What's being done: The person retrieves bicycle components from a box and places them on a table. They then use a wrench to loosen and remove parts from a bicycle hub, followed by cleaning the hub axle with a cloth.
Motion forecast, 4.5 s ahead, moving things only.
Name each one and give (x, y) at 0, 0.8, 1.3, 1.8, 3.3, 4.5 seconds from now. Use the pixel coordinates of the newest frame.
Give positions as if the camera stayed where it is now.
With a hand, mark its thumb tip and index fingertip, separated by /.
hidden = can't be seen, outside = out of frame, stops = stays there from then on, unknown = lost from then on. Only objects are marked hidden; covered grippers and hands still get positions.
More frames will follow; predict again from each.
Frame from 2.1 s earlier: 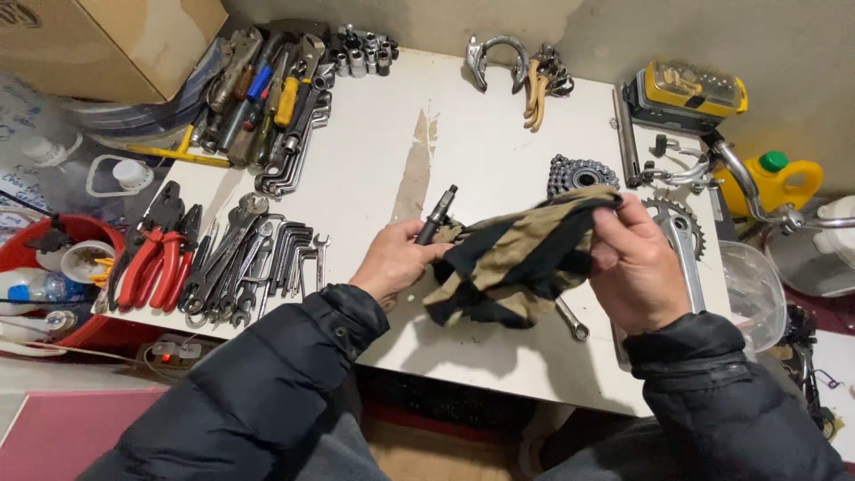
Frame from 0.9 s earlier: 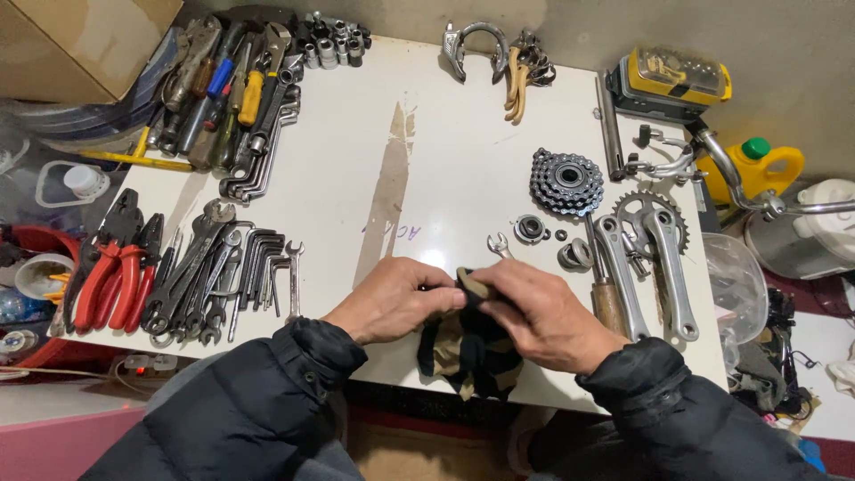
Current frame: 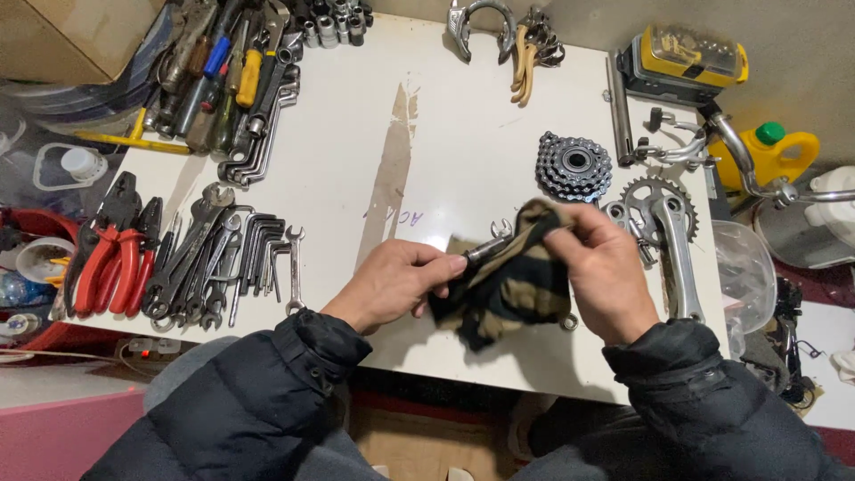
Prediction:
dark metal hub axle: (466, 261) (453, 280) hidden hidden (463, 280) (461, 301)
khaki and black striped cloth: (510, 281) (499, 251) (492, 334) (476, 337) (502, 306) (479, 239)
left hand: (457, 265)/(455, 275) (469, 286)/(465, 288) (465, 295)/(458, 284) (451, 308)/(439, 329) (480, 286)/(463, 279) (465, 260)/(482, 282)
right hand: (546, 235)/(539, 210) (523, 260)/(525, 212) (492, 312)/(479, 292) (482, 319)/(483, 310) (520, 252)/(515, 247) (503, 235)/(496, 217)

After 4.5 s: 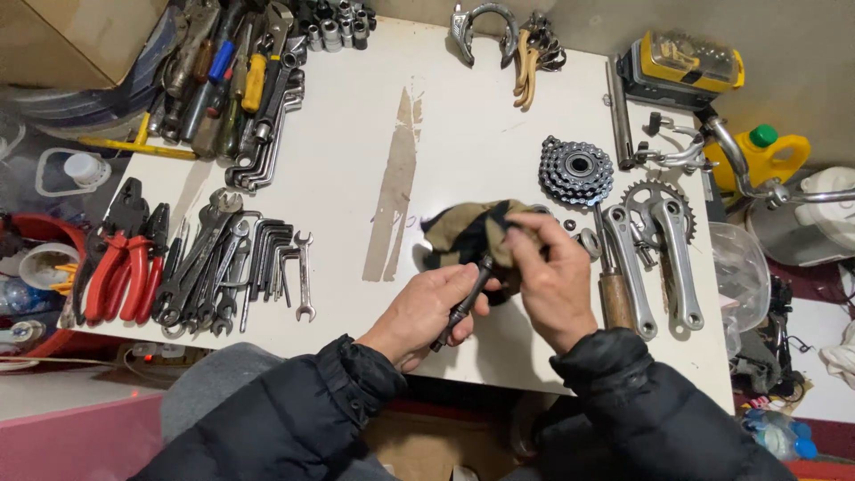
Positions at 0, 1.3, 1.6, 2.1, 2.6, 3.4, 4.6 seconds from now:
khaki and black striped cloth: (481, 240) (487, 251) (490, 230) (489, 244) (500, 238) (480, 267) (490, 294)
left hand: (468, 263)/(485, 283) (476, 276)/(492, 292) (468, 273)/(487, 286) (473, 277)/(481, 289) (466, 277)/(480, 294) (473, 292)/(479, 297) (474, 309)/(468, 332)
right hand: (506, 237)/(498, 218) (515, 231)/(520, 196) (498, 261)/(484, 236) (529, 237)/(516, 211) (559, 220)/(545, 203) (503, 265)/(497, 244) (500, 295)/(493, 279)

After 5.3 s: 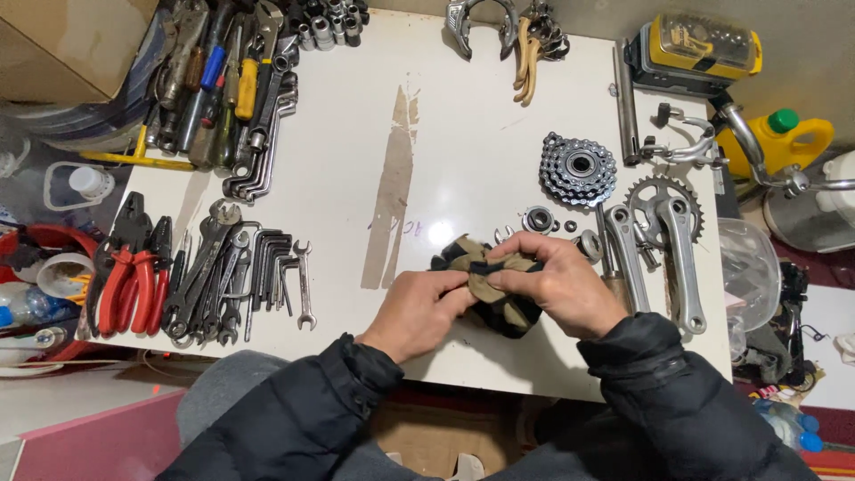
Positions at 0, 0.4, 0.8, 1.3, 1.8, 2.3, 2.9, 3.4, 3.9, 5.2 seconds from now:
dark metal hub axle: hidden hidden (461, 279) (469, 281) (441, 317) (452, 295) (465, 270) (459, 273) (460, 273) (455, 265)
khaki and black striped cloth: (492, 285) (492, 284) (493, 288) (492, 269) (491, 276) (495, 283) (502, 254) (496, 258) (508, 273) (505, 247)
left hand: (469, 291)/(468, 305) (467, 294)/(464, 309) (473, 285)/(463, 281) (464, 280)/(475, 281) (465, 286)/(477, 297) (464, 288)/(472, 286) (459, 278)/(464, 276) (466, 283)/(462, 276) (470, 283)/(466, 271) (461, 273)/(457, 268)
right hand: (494, 282)/(490, 260) (494, 280)/(488, 259) (488, 246)/(487, 241) (504, 252)/(495, 239) (506, 269)/(493, 250) (499, 265)/(493, 254) (534, 216)/(527, 209) (520, 267)/(499, 240) (526, 264)/(509, 245) (532, 229)/(527, 212)

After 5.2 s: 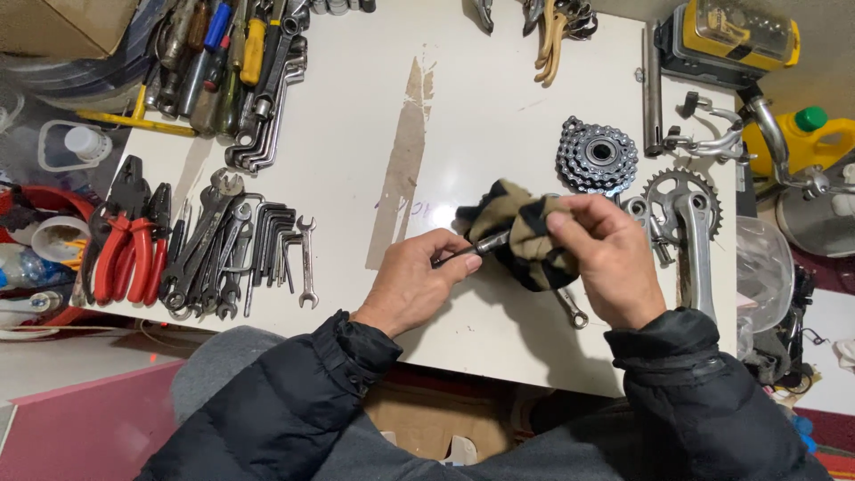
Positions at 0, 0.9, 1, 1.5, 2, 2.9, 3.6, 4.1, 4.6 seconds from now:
dark metal hub axle: (468, 251) (455, 263) (457, 264) (465, 269) (473, 274) (450, 303) (468, 281) (449, 283) (451, 253)
khaki and black striped cloth: (521, 237) (509, 272) (512, 278) (517, 296) (519, 302) (516, 294) (516, 292) (516, 254) (482, 202)
left hand: (474, 260)/(469, 254) (469, 270)/(473, 259) (473, 277)/(476, 272) (474, 281)/(473, 277) (486, 281)/(478, 269) (468, 278)/(471, 298) (476, 300)/(462, 280) (460, 252)/(465, 279) (478, 254)/(477, 255)
right hand: (552, 219)/(547, 201) (532, 261)/(519, 244) (537, 268)/(523, 256) (533, 269)/(522, 261) (534, 266)/(528, 262) (535, 271)/(526, 265) (532, 268)/(522, 262) (542, 230)/(537, 200) (501, 223)/(518, 212)

